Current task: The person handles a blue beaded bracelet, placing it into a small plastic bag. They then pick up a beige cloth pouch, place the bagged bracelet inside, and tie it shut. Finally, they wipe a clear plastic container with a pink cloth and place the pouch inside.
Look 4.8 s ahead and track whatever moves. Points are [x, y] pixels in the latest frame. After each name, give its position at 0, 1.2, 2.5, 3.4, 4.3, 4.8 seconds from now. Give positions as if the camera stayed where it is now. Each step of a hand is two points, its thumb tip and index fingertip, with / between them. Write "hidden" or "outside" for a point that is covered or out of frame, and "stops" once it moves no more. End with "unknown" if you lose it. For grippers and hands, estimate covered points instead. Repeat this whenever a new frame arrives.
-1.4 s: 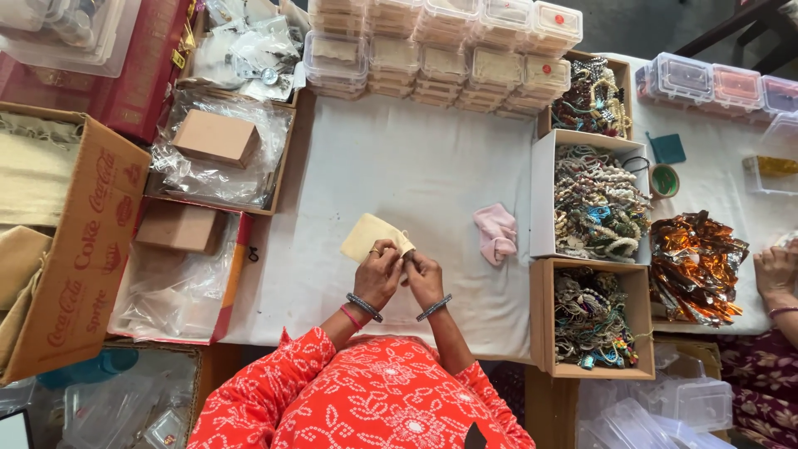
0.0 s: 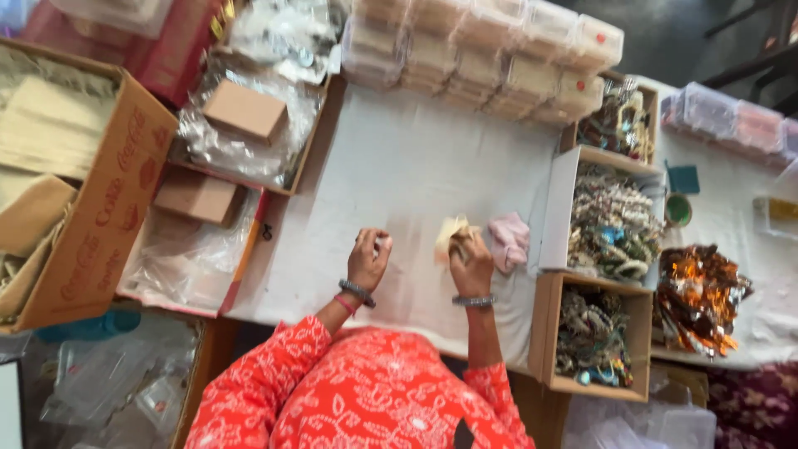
beige cloth pouch: [454, 239] [434, 261] [444, 239] [479, 186] stops
pink cloth: [509, 241] [509, 241] [509, 241] [498, 231] [406, 225] [406, 223]
left hand: [390, 239]/[385, 237] [415, 263]/[417, 263] [42, 412]/[11, 392] [387, 231]/[372, 211] [406, 271]/[385, 214] [406, 272]/[388, 214]
right hand: [454, 255]/[451, 242] [432, 265]/[434, 249] [434, 258]/[450, 234] [487, 238]/[500, 220] [405, 236]/[397, 220] [400, 245]/[394, 229]

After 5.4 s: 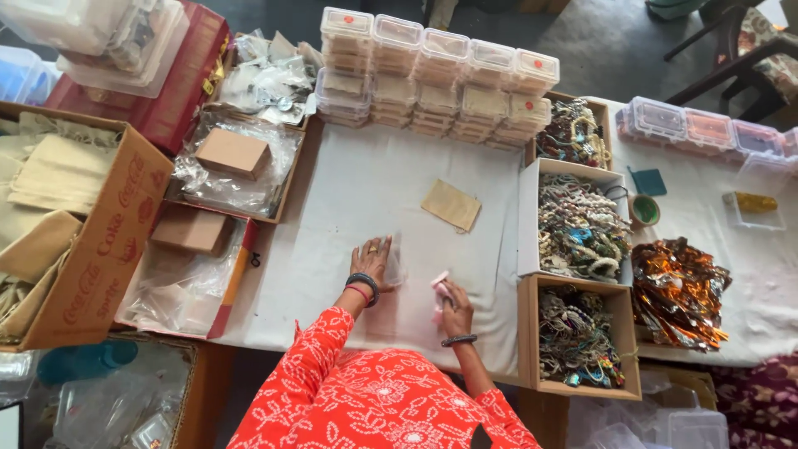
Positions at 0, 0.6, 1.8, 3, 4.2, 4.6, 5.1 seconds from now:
pink cloth: [441, 293] [486, 292] [477, 305] [411, 252] [415, 267] [409, 274] [411, 267]
clear hinged plastic container: [391, 261] [420, 270] [408, 262] [416, 249] [407, 237] [414, 241] [418, 241]
left hand: [393, 293]/[388, 236] [427, 303]/[412, 238] [386, 248]/[393, 252] [397, 244]/[411, 240] [394, 241]/[404, 236] [403, 246]/[414, 238] [409, 240]/[410, 243]
right hand: [446, 297]/[442, 282] [431, 270]/[424, 259] [477, 296]/[483, 284] [404, 263]/[408, 245] [401, 273]/[401, 259] [407, 267]/[410, 251] [401, 281]/[395, 267]

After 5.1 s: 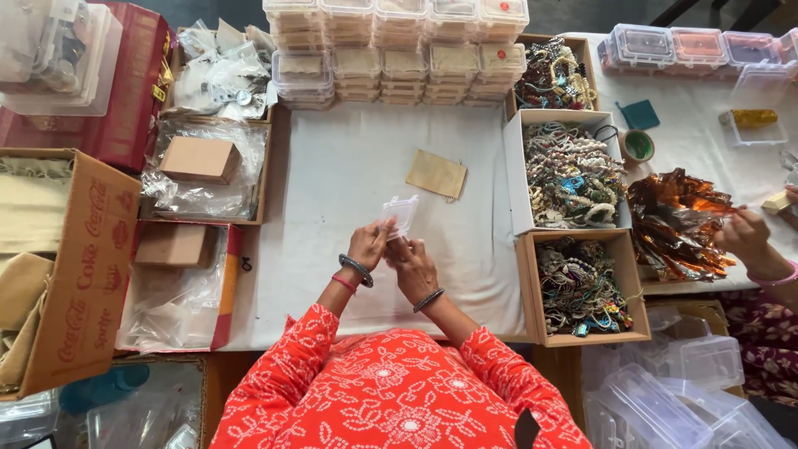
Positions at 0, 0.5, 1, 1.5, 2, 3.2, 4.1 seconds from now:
pink cloth: [395, 248] [384, 302] [387, 234] [385, 263] [439, 251] [447, 250] [452, 237]
clear hinged plastic container: [400, 220] [395, 222] [381, 214] [382, 218] [357, 220] [367, 258] [367, 258]
orange foil wrapper: hidden hidden hidden [501, 309] [501, 309] [518, 294] [564, 213]
left hand: [391, 220]/[394, 223] [387, 220]/[394, 215] [371, 221]/[379, 213] [376, 220]/[381, 210] [337, 206]/[349, 201] [487, 327]/[492, 306] [487, 245]/[489, 248]
right hand: [390, 263]/[381, 250] [381, 274]/[376, 264] [381, 251]/[383, 230] [382, 257]/[377, 239] [450, 241]/[441, 227] [450, 249]/[448, 228] [515, 263]/[521, 234]

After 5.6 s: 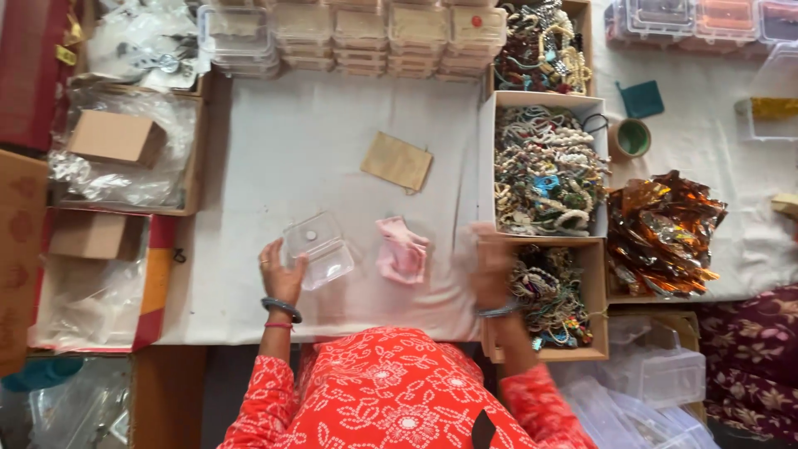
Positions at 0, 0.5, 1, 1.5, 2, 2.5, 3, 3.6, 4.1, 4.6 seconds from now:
pink cloth: [403, 249] [342, 260] [336, 266] [316, 256] [319, 255] [340, 228] [323, 238] [338, 237] [323, 255] [321, 258]
clear hinged plastic container: [319, 251] [337, 252] [344, 244] [339, 221] [335, 223] [344, 231] [330, 233] [332, 215] [338, 221] [345, 225]
left hand: [306, 256]/[281, 239] [339, 289]/[308, 241] [321, 253]/[322, 242] [315, 230]/[328, 240] [304, 229]/[313, 231] [343, 251]/[339, 228] [332, 257]/[328, 226] [312, 240]/[325, 224] [311, 227]/[318, 228] [314, 235]/[322, 224]
right hand: [480, 244]/[483, 234] [347, 274]/[344, 251] [335, 273]/[329, 257] [319, 268]/[309, 256] [314, 263]/[309, 249] [341, 238]/[343, 218] [326, 251]/[314, 231] [338, 249]/[341, 229] [325, 274]/[317, 259] [318, 268]/[320, 251]

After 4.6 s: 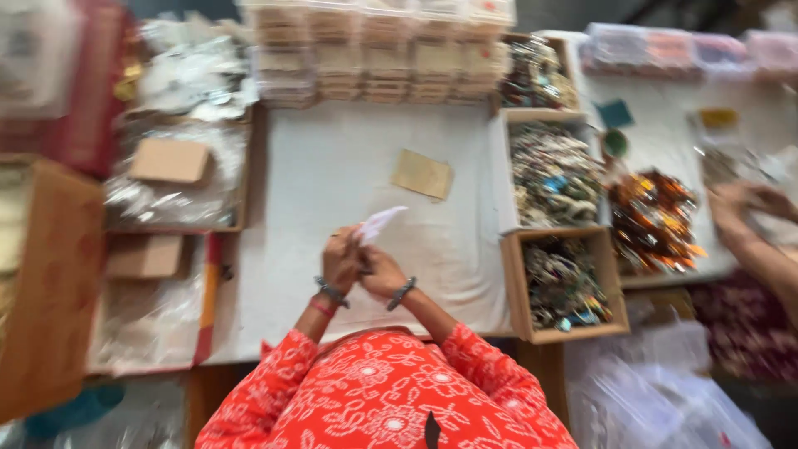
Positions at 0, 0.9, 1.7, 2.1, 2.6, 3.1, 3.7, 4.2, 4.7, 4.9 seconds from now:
pink cloth: [362, 259] [365, 261] [402, 239] [405, 237] [382, 243] [395, 240] [374, 233] [405, 232] [422, 258] [416, 248]
clear hinged plastic container: [379, 227] [352, 220] [353, 225] [372, 227] [378, 234] [360, 229] [354, 225] [364, 225] [361, 236] [367, 226]
left hand: [356, 235]/[360, 226] [331, 228]/[351, 228] [330, 231]/[344, 227] [359, 228]/[361, 229] [362, 226]/[373, 219] [344, 229]/[359, 229] [363, 234]/[371, 242] [364, 243]/[358, 258] [354, 234]/[346, 240] [354, 222]/[353, 231]
right hand: [356, 272]/[355, 257] [367, 275]/[360, 258] [396, 245]/[400, 222] [411, 228]/[401, 217] [388, 239]/[372, 231] [390, 248]/[387, 233] [369, 246]/[369, 225] [400, 241]/[392, 229] [417, 262]/[420, 244] [411, 246]/[423, 228]

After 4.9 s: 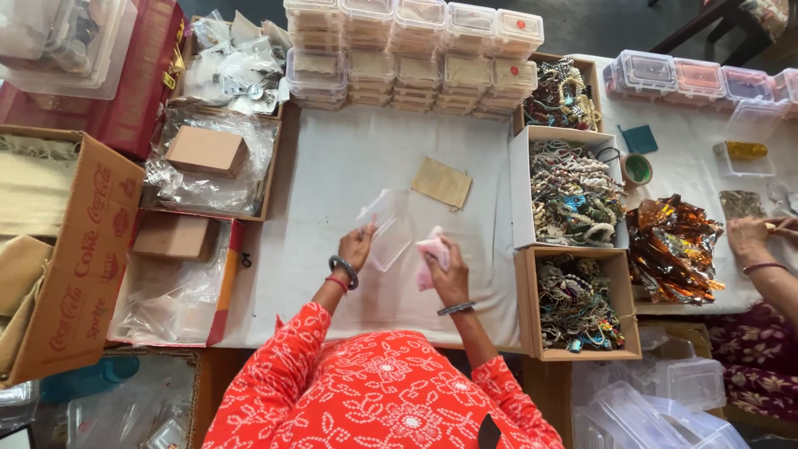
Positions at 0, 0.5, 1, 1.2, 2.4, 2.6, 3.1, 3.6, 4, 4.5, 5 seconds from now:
beige cloth pouch: [441, 182] [441, 182] [441, 182] [441, 182] [441, 182] [443, 181] [453, 171] [434, 235] [418, 252] [412, 258] [409, 271]
pink cloth: [431, 257] [380, 267] [385, 287] [433, 273] [501, 260] stops
clear hinged plastic container: [385, 229] [386, 228] [390, 235] [368, 229] [381, 222] stops
left hand: [373, 225]/[370, 234] [375, 227]/[381, 224] [387, 234]/[389, 230] [355, 220]/[365, 220] [372, 271]/[364, 246] [373, 270]/[364, 246] [380, 262]/[370, 241] [421, 247]/[417, 222] [412, 252]/[419, 247] [405, 251]/[412, 248] [399, 241]/[405, 248]
right hand: [427, 253]/[441, 237] [376, 273]/[372, 260] [383, 273]/[374, 263] [432, 265]/[428, 253] [448, 214]/[456, 208] [456, 199]/[469, 199] [470, 181]/[479, 171] [455, 223]/[453, 205] [438, 248]/[439, 228] [437, 250]/[435, 236] [440, 263]/[426, 259]

